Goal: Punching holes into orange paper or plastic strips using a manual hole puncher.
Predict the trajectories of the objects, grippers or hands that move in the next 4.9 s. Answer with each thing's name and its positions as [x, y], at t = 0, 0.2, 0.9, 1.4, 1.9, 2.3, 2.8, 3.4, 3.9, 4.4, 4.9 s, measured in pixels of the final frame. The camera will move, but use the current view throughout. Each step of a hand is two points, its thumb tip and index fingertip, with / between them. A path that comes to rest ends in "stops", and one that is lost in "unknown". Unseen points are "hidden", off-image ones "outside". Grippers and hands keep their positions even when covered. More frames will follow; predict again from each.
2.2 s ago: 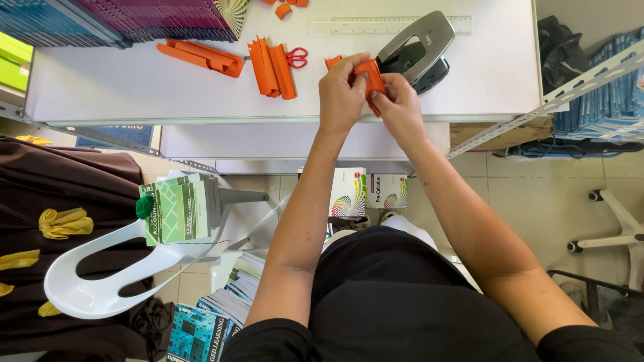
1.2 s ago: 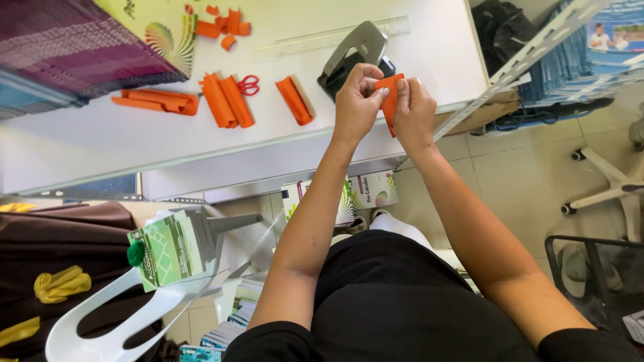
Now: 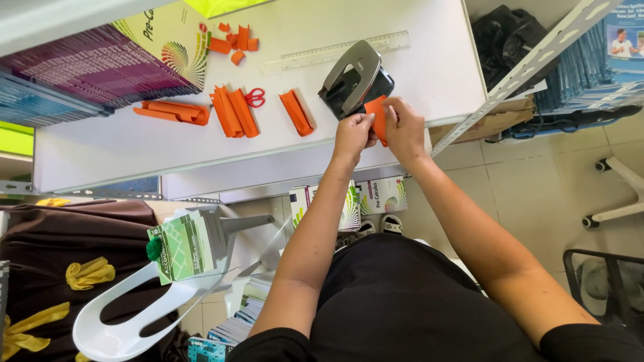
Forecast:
grey and black hole puncher: [355, 79] [355, 79] [355, 79] [375, 79] [369, 80] [368, 80] [367, 80] [366, 81] [354, 87] [359, 86] [360, 81]
left hand: [372, 113]/[378, 124] [373, 112]/[378, 124] [347, 68]/[345, 79] [391, 32]/[378, 19] [395, 40]/[389, 49] [394, 43]/[388, 52] [394, 44]/[387, 56] [394, 46]/[387, 56] [396, 59]/[386, 53] [402, 53]/[390, 54] [367, 43]/[354, 24]
right hand: [389, 107]/[386, 103] [386, 109]/[383, 102] [376, 110]/[374, 101] [376, 109]/[373, 99] [374, 107]/[371, 100] [375, 108]/[372, 104] [374, 109]/[372, 103] [374, 108]/[373, 105] [371, 109]/[375, 110] [373, 114]/[373, 110] [385, 119]/[383, 108]

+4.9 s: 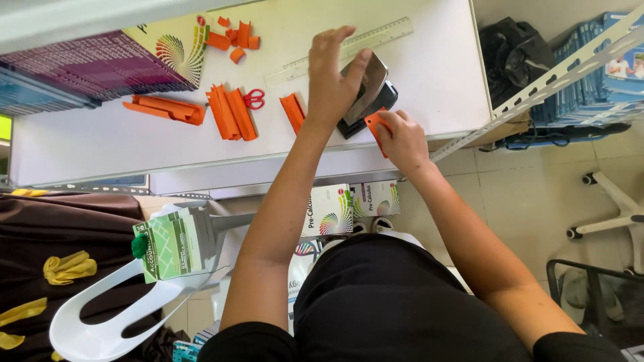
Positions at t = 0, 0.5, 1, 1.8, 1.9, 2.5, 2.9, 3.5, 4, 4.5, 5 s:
curled orange strip: [377, 132] [367, 131] [315, 131] [273, 123] [275, 120] [266, 116] [261, 113] stops
left hand: [367, 52]/[354, 30] [357, 127]/[358, 122] [303, 128]/[305, 128] [258, 122]/[246, 104] [260, 119]/[247, 100] [259, 119]/[241, 96] [282, 110]/[276, 115] [280, 113]/[281, 120] stops
right hand: [381, 126]/[379, 115] [367, 129]/[368, 114] [316, 127]/[319, 117] [295, 112]/[301, 102] [292, 108]/[300, 99] [296, 122]/[294, 98] [299, 125]/[299, 102] [300, 124]/[300, 101] [286, 119]/[281, 84] [287, 107]/[286, 88] [292, 107]/[287, 93]

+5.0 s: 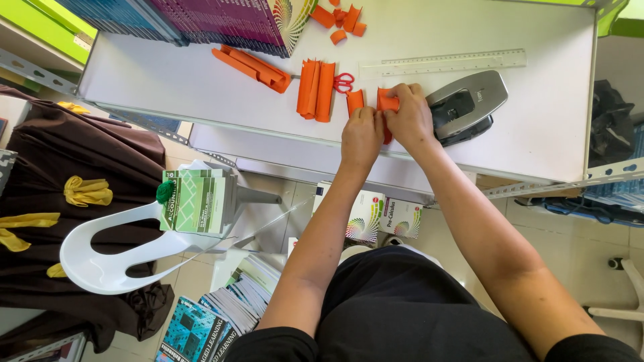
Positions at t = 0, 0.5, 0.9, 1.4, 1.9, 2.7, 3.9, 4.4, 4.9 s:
curled orange strip: hidden hidden hidden hidden [386, 116] [402, 126] [394, 125] [387, 125] [392, 125]
left hand: [379, 113]/[374, 117] [375, 115]/[372, 121] [374, 116]/[371, 120] [374, 116]/[370, 120] [377, 114]/[372, 116] [389, 136]/[391, 123] [390, 130]/[390, 129] [387, 124]/[393, 125] [391, 124]/[396, 125]
right hand: [390, 111]/[392, 96] [383, 115]/[387, 97] [385, 117]/[389, 94] [388, 115]/[389, 95] [389, 104]/[393, 93] [399, 133]/[413, 101] [398, 134]/[402, 126] [408, 122]/[406, 121] [407, 118]/[408, 119]

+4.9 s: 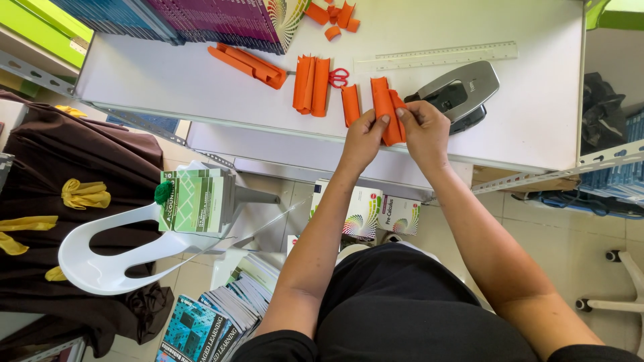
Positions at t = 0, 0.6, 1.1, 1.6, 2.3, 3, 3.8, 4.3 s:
curled orange strip: [386, 117] [373, 113] [371, 115] [387, 112] [403, 111] [443, 105] [452, 96] [433, 90]
curled orange strip: [399, 114] [410, 107] [399, 112] hidden hidden [407, 134] stops
clear plastic ruler: [436, 57] [436, 57] [436, 57] [436, 57] [436, 57] [436, 57] [430, 64] [400, 32]
left hand: [386, 116]/[390, 117] [371, 113]/[370, 124] [368, 114]/[364, 127] [381, 101]/[382, 105] [408, 100]/[411, 106] [416, 73]/[405, 61] [405, 69]/[411, 52] [385, 47]/[380, 31]
right hand: [401, 109]/[402, 111] [415, 104]/[416, 105] [400, 118]/[404, 105] [396, 121]/[397, 109] [402, 122]/[397, 121] [439, 113]/[432, 120] [451, 103]/[442, 109] [433, 98]/[424, 106]

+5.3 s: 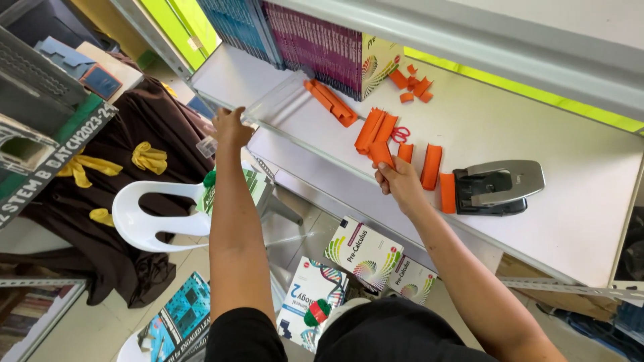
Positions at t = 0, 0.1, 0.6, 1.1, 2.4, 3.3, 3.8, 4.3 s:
curled orange strip: [381, 156] [383, 155] [371, 149] [301, 122] [451, 177] [508, 224] [506, 220] [508, 213]
clear plastic ruler: [254, 114] [255, 114] [263, 115] [277, 113] stops
left hand: [249, 131]/[245, 108] [252, 132]/[246, 111] [260, 127]/[256, 122] [275, 134]/[268, 117] [450, 164]/[455, 159] [508, 202]/[511, 197] [506, 197]/[509, 192] [507, 190]/[509, 184]
right hand: [381, 163]/[376, 169] [383, 164]/[377, 169] [371, 156]/[365, 161] [298, 129]/[296, 132] [452, 180]/[452, 176] [525, 215]/[521, 209] [530, 206]/[523, 202] [533, 206]/[523, 208]

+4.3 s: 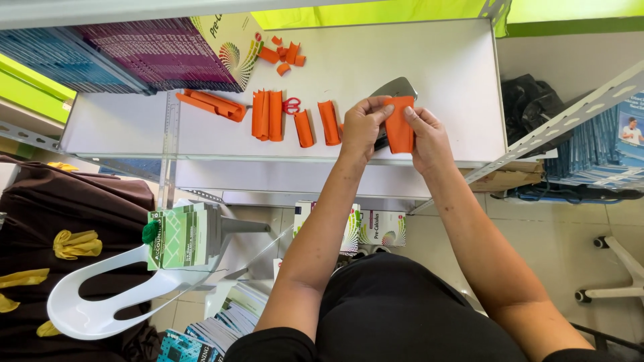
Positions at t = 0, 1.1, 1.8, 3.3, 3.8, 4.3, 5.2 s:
grey and black hole puncher: [394, 93] [387, 107] [396, 105] [394, 110] [394, 110] [392, 111] [381, 113]
curled orange strip: [399, 124] [406, 133] [397, 135] [398, 143] [397, 142] [398, 145] [396, 150]
left hand: [390, 105]/[389, 99] [388, 129]/[383, 116] [394, 127]/[390, 115] [425, 90]/[415, 83] [424, 89]/[414, 83] [425, 94]/[415, 79] [434, 99]/[418, 81]
right hand: [412, 106]/[406, 113] [408, 133]/[413, 137] [398, 139]/[403, 140] [398, 137]/[398, 137] [397, 137]/[398, 138] [398, 138]/[398, 139] [394, 143]/[392, 140]

